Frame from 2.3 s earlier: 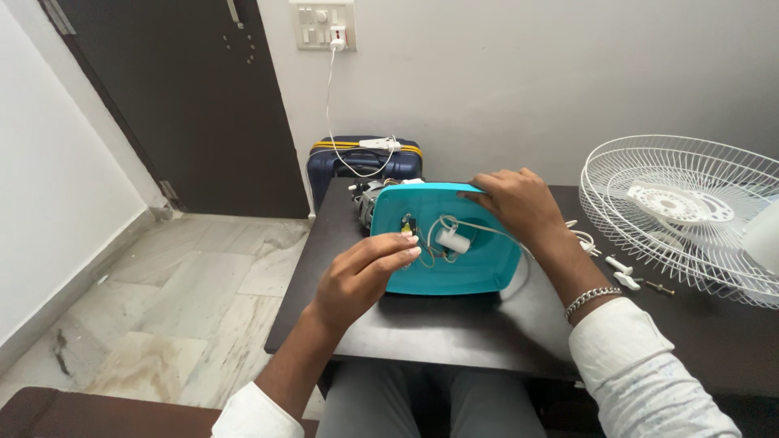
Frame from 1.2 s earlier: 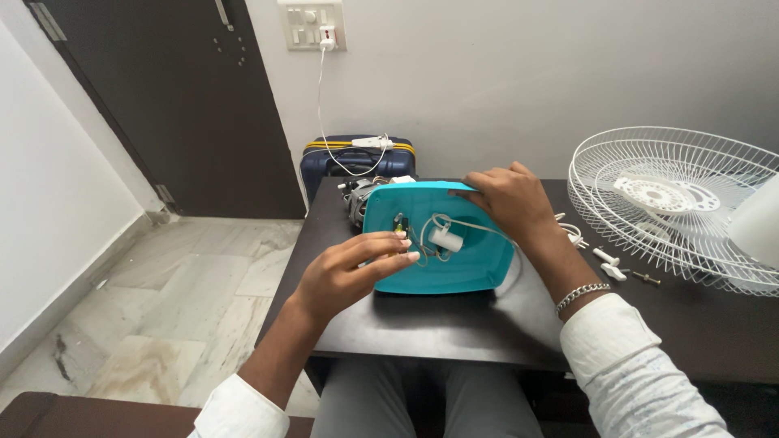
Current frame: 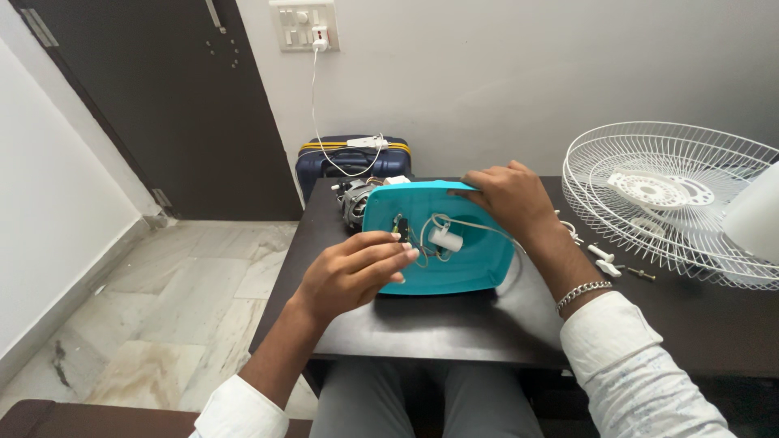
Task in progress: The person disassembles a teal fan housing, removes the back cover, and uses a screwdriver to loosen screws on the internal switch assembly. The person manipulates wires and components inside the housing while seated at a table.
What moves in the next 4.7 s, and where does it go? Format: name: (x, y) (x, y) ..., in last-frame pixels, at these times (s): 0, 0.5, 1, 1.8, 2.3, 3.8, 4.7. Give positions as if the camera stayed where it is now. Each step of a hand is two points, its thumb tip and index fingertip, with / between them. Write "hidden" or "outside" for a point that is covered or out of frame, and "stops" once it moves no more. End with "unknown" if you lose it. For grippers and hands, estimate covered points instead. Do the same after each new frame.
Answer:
yellow-handled screwdriver: (396, 235) (401, 239) (429, 249) (480, 274) (490, 261) (460, 251) (449, 247)
left hand: (408, 276)/(417, 254) (390, 274)/(402, 262) (423, 301)/(433, 294) (442, 294)/(468, 257) (448, 251)/(446, 228) (441, 237)/(435, 229) (443, 235)/(439, 231)
right hand: (454, 193)/(472, 185) (455, 194)/(473, 186) (455, 254)/(444, 247) (488, 265)/(460, 273) (488, 274)/(490, 246) (450, 256)/(465, 250) (450, 265)/(452, 257)

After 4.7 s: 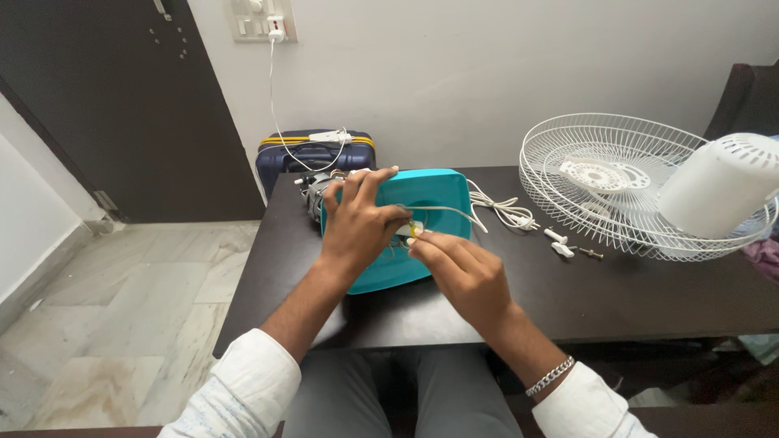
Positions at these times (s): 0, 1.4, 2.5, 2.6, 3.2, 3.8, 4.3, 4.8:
right hand: (415, 250)/(417, 242) (419, 251)/(418, 224) (416, 253)/(419, 231) (423, 249)/(420, 226) (417, 256)/(430, 238) (424, 248)/(432, 230) (414, 259)/(425, 237) (417, 255)/(420, 229)

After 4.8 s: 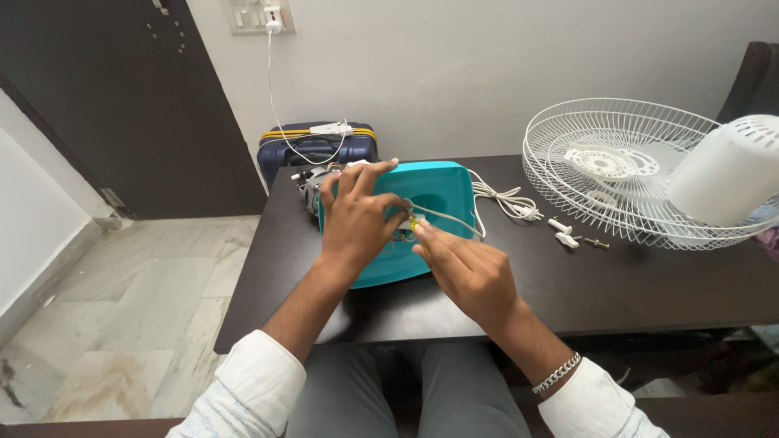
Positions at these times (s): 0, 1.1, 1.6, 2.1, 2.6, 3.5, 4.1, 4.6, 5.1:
right hand: (416, 250)/(418, 223) (420, 251)/(419, 227) (422, 251)/(415, 234) (432, 242)/(427, 226) (414, 259)/(408, 236) (422, 247)/(410, 239) (421, 246)/(425, 230) (418, 255)/(421, 235) (429, 252)/(418, 239)

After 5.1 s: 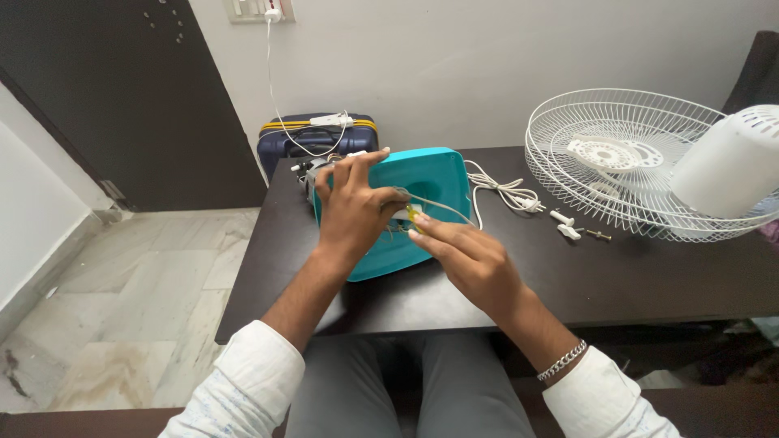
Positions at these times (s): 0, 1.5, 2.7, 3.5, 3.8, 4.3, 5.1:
right hand: (428, 245)/(416, 232) (412, 249)/(404, 237) (413, 249)/(418, 228) (419, 245)/(416, 230) (417, 252)/(413, 229) (425, 241)/(409, 226) (427, 236)/(414, 220)

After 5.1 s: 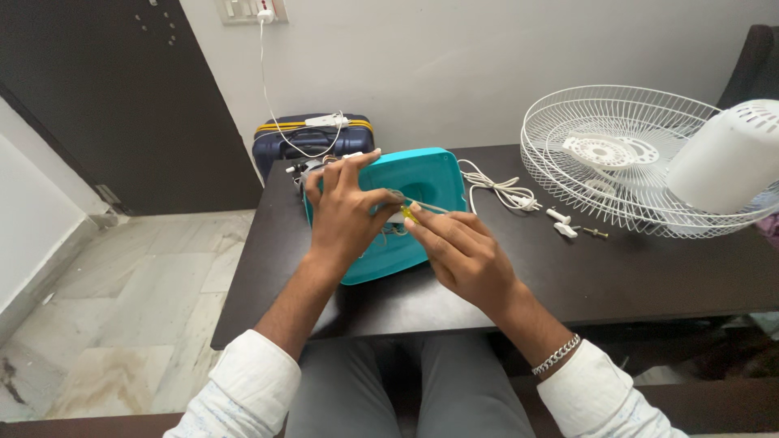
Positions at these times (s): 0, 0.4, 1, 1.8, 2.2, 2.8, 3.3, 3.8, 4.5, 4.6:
yellow-handled screwdriver: (408, 213) (409, 214) (409, 225) (403, 214) (410, 224) (412, 211) (430, 213) (447, 224) (523, 276) (540, 290)
left hand: (401, 209)/(397, 205) (398, 210)/(395, 204) (401, 209)/(398, 205) (399, 209)/(394, 200) (396, 211)/(393, 204) (401, 208)/(386, 205) (399, 216)/(386, 208) (406, 224)/(403, 220) (494, 272)/(499, 248) (512, 284)/(512, 259)
right hand: (422, 236)/(409, 221) (411, 242)/(407, 229) (408, 253)/(396, 243) (415, 243)/(407, 230) (406, 252)/(399, 243) (432, 235)/(426, 226) (431, 217)/(422, 206) (416, 228)/(425, 207) (494, 273)/(491, 269) (515, 287)/(512, 283)

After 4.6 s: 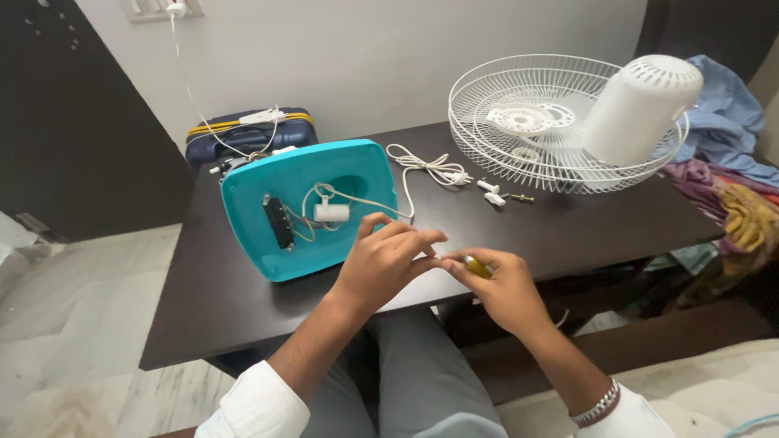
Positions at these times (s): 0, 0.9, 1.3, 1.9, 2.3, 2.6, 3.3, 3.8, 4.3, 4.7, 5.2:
yellow-handled screwdriver: (475, 265) (470, 216) (457, 202) (483, 194) (410, 241) (327, 239) (304, 234) (300, 234) (293, 236) (283, 232) (253, 222)
left hand: (443, 263)/(440, 239) (372, 279)/(370, 262) (373, 282)/(369, 265) (353, 261)/(345, 248) (268, 241)/(246, 218) (276, 227)/(266, 197) (282, 213)/(273, 196) (282, 212)/(276, 197) (284, 212)/(273, 195) (280, 214)/(279, 201) (271, 208)/(273, 201)
right hand: (450, 266)/(450, 262) (468, 225)/(466, 211) (455, 211)/(455, 198) (466, 189)/(461, 179) (380, 232)/(389, 228) (311, 241)/(320, 227) (292, 238)/(293, 224) (280, 231)/(293, 222) (276, 234)/(287, 222) (262, 231)/(275, 214) (252, 263)/(251, 241)

